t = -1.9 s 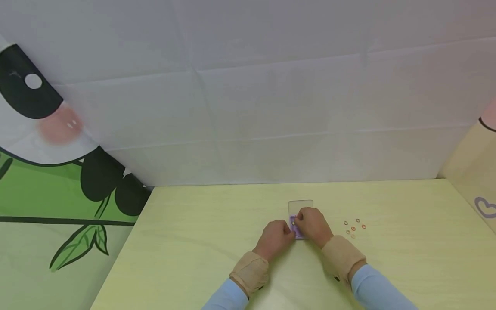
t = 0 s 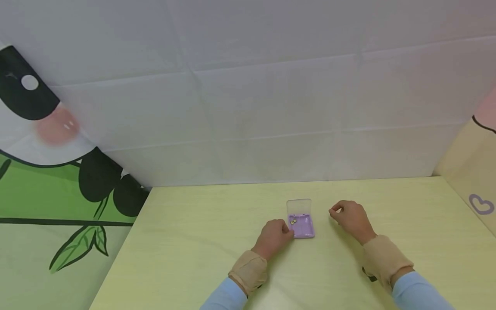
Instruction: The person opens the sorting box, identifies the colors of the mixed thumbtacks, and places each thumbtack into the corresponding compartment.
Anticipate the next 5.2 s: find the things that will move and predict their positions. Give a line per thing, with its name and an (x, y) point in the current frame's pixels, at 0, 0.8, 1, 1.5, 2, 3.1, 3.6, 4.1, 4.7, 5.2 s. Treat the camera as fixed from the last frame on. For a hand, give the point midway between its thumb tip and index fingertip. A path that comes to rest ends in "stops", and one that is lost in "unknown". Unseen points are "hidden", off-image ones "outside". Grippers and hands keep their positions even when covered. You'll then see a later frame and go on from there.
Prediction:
pink thumbtack: (360, 223) (360, 223) (360, 223) (359, 216) hidden (359, 203) (361, 193) (367, 189) (353, 192) (337, 198)
left hand: (282, 234) (281, 234) (281, 234) (283, 228) (284, 224) stops
right hand: (324, 211) (350, 220) (354, 222) (353, 217) (354, 211) (354, 206) (357, 198) (359, 192) (349, 198) (332, 199)

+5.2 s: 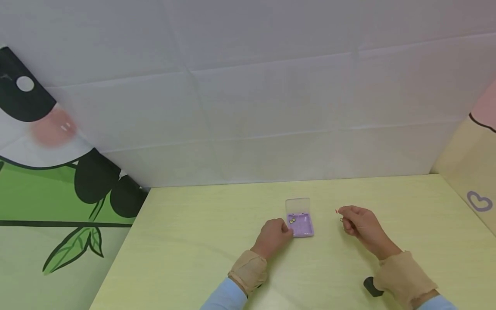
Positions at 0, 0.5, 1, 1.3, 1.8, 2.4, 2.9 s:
pink thumbtack: (336, 211) (322, 213) (310, 216) (305, 216) (302, 216) stops
right hand: (331, 211) (316, 212) (303, 215) (299, 217) (296, 218) (296, 217) (304, 212)

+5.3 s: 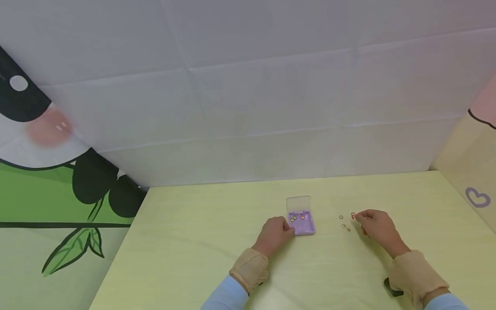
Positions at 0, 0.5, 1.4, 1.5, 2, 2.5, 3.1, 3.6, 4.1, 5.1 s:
pink thumbtack: (353, 217) (353, 212) (362, 216) (363, 216) (348, 215) (329, 217) (315, 217) (307, 219) (303, 220) (303, 226)
right hand: (348, 216) (348, 214) (356, 221) (357, 219) (342, 218) (322, 217) (310, 217) (301, 219) (300, 220) (339, 232)

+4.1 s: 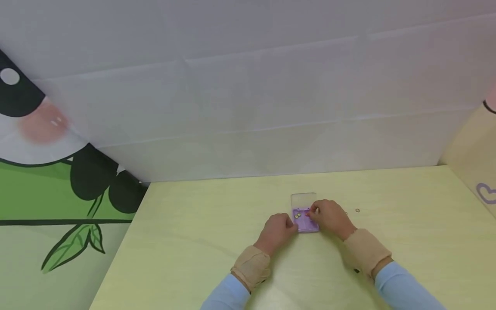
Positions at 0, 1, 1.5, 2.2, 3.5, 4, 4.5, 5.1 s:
yellow thumbtack: hidden hidden (353, 232) (350, 227) (339, 217) (323, 226) (310, 227) (300, 230)
right hand: (304, 214) (344, 226) (347, 231) (344, 225) (335, 222) (317, 225) (303, 226) (296, 230)

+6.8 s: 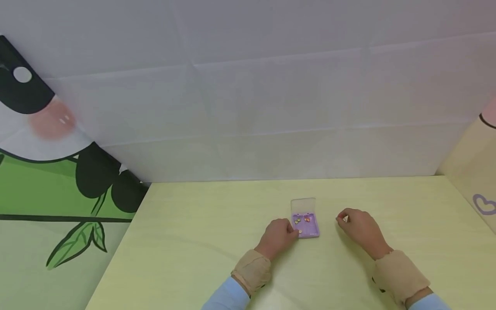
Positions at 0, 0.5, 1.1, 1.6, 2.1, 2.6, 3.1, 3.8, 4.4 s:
light purple thumbtack: (346, 226) (346, 226) (346, 234) (346, 226) (350, 214) (352, 214) (345, 210) (339, 215) (325, 230)
right hand: (330, 220) (341, 234) (340, 233) (339, 222) (345, 214) (347, 218) (341, 212) (334, 216) (318, 228)

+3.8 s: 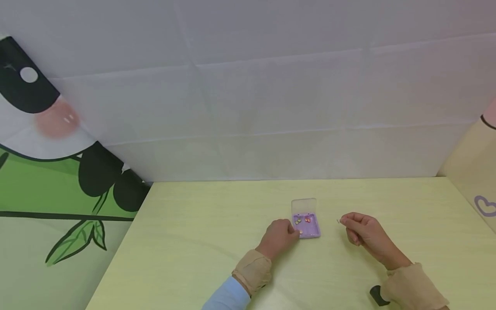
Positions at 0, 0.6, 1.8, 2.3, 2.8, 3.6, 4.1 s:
light purple thumbtack: (338, 220) (324, 234) (312, 235) (309, 237) (307, 239) (303, 246) hidden
left hand: (287, 235) (285, 243) stops
right hand: (334, 221) (318, 233) (305, 236) (303, 237) (300, 240) (297, 245) unknown

